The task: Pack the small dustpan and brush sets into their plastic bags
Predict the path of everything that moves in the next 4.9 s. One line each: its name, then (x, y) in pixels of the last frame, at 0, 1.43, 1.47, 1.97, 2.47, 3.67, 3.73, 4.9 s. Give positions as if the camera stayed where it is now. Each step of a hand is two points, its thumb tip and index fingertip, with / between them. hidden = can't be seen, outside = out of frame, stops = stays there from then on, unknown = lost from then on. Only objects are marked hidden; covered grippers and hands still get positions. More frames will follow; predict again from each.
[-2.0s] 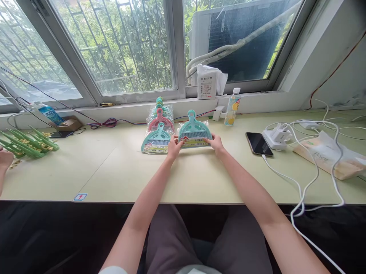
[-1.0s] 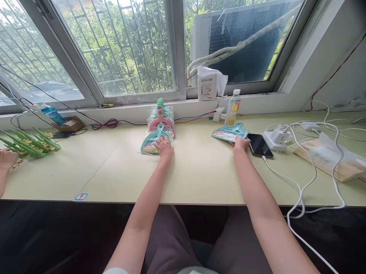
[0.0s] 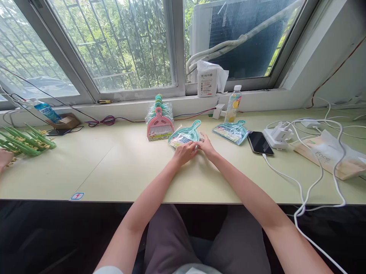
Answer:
teal dustpan: (186, 134) (185, 127) (185, 127) (191, 133) (190, 136) (192, 134) (190, 134) hidden
small teal brush: (185, 136) (185, 128) (186, 128) (191, 135) (190, 136) (192, 134) (192, 134) (211, 149)
colorful paper label: (178, 142) (189, 137) (189, 137) (197, 139) (197, 140) (199, 136) (199, 137) (224, 161)
clear plastic bag: (184, 135) (186, 128) (186, 128) (191, 136) (180, 130) (139, 150) stops
left hand: (197, 150)/(196, 150) (177, 134)/(178, 131) (178, 135)/(179, 131) (178, 133)/(182, 135) (163, 131)/(166, 130) (183, 134)/(182, 130) (180, 134)/(179, 131) unknown
right hand: (194, 141)/(198, 131) (192, 136)/(191, 143) (193, 136)/(191, 142) (198, 136)/(202, 131) (199, 136)/(200, 130) (200, 134)/(201, 131) (200, 137)/(200, 135) (210, 130)/(210, 137)

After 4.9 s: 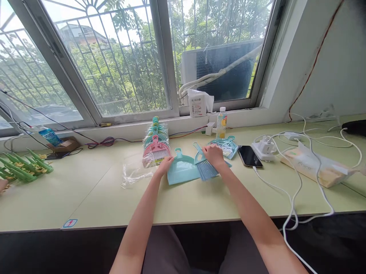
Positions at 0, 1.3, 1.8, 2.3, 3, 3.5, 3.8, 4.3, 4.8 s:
teal dustpan: hidden (188, 167) (189, 172) (187, 173) (184, 157) (179, 154) (180, 154) (182, 154) (181, 149)
small teal brush: (205, 165) (188, 169) (189, 174) (187, 176) (185, 160) (181, 157) (181, 157) (183, 154) (182, 149)
colorful paper label: (227, 164) (227, 164) (227, 164) (227, 164) (227, 164) (218, 167) (212, 174) (186, 161) (186, 155)
right hand: (203, 147)/(204, 154) (187, 152)/(190, 149) (184, 159)/(193, 162) (184, 159)/(193, 162) (197, 160)/(194, 157) (209, 162)/(206, 157) (208, 163)/(208, 162) (195, 155)/(196, 154) (194, 149)/(198, 144)

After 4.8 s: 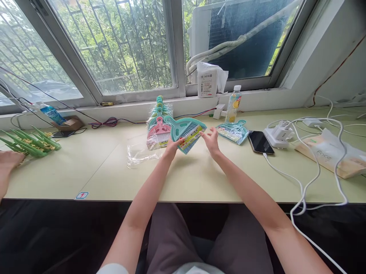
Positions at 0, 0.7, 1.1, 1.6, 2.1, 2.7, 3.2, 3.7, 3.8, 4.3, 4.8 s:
teal dustpan: (186, 132) (196, 129) (193, 131) (191, 138) (192, 135) (196, 128) (192, 129) (192, 129) (193, 129) (193, 126) (192, 125)
small teal brush: (188, 132) (197, 129) (194, 131) (193, 138) (193, 135) (197, 128) (194, 129) stops
colorful paper label: (192, 138) (201, 134) (199, 135) (199, 139) (199, 137) (202, 132) stops
clear plastic bag: (141, 151) (136, 152) (162, 136) (163, 134) (170, 127) (179, 117) (186, 120) (188, 120) (190, 120) stops
left hand: (186, 138)/(181, 132) (159, 140)/(151, 139) (175, 141)/(172, 141) (160, 141)/(161, 134) (168, 141)/(171, 131) (174, 131)/(157, 124) (184, 135)/(184, 129) (185, 136)/(184, 130) (185, 135)/(188, 133) (192, 138)/(184, 129) unknown
right hand: (200, 132)/(205, 127) (199, 136)/(202, 134) (198, 137)/(200, 134) (198, 142)/(198, 139) (196, 139)/(199, 137) (199, 134)/(202, 133) (196, 136)/(199, 134) (195, 137)/(198, 134) (195, 136)/(199, 134) (196, 136)/(200, 133) (202, 131)/(201, 132)

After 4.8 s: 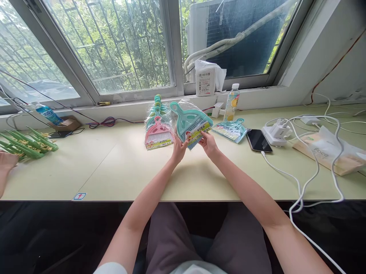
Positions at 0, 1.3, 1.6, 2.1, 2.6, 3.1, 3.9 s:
teal dustpan: (190, 124) (199, 126) (199, 125) (196, 122) (192, 125) (195, 126) (188, 122)
small teal brush: (192, 126) (200, 128) (200, 127) (197, 123) (193, 127) (196, 128) (189, 124)
clear plastic bag: (189, 118) (198, 116) (198, 117) (196, 118) (192, 120) (195, 124) (189, 120)
right hand: (200, 130)/(199, 131) (211, 122)/(205, 128) (210, 122)/(203, 126) (201, 131)/(204, 127) (196, 133)/(200, 130) (199, 134)/(203, 131) (193, 133)/(194, 130)

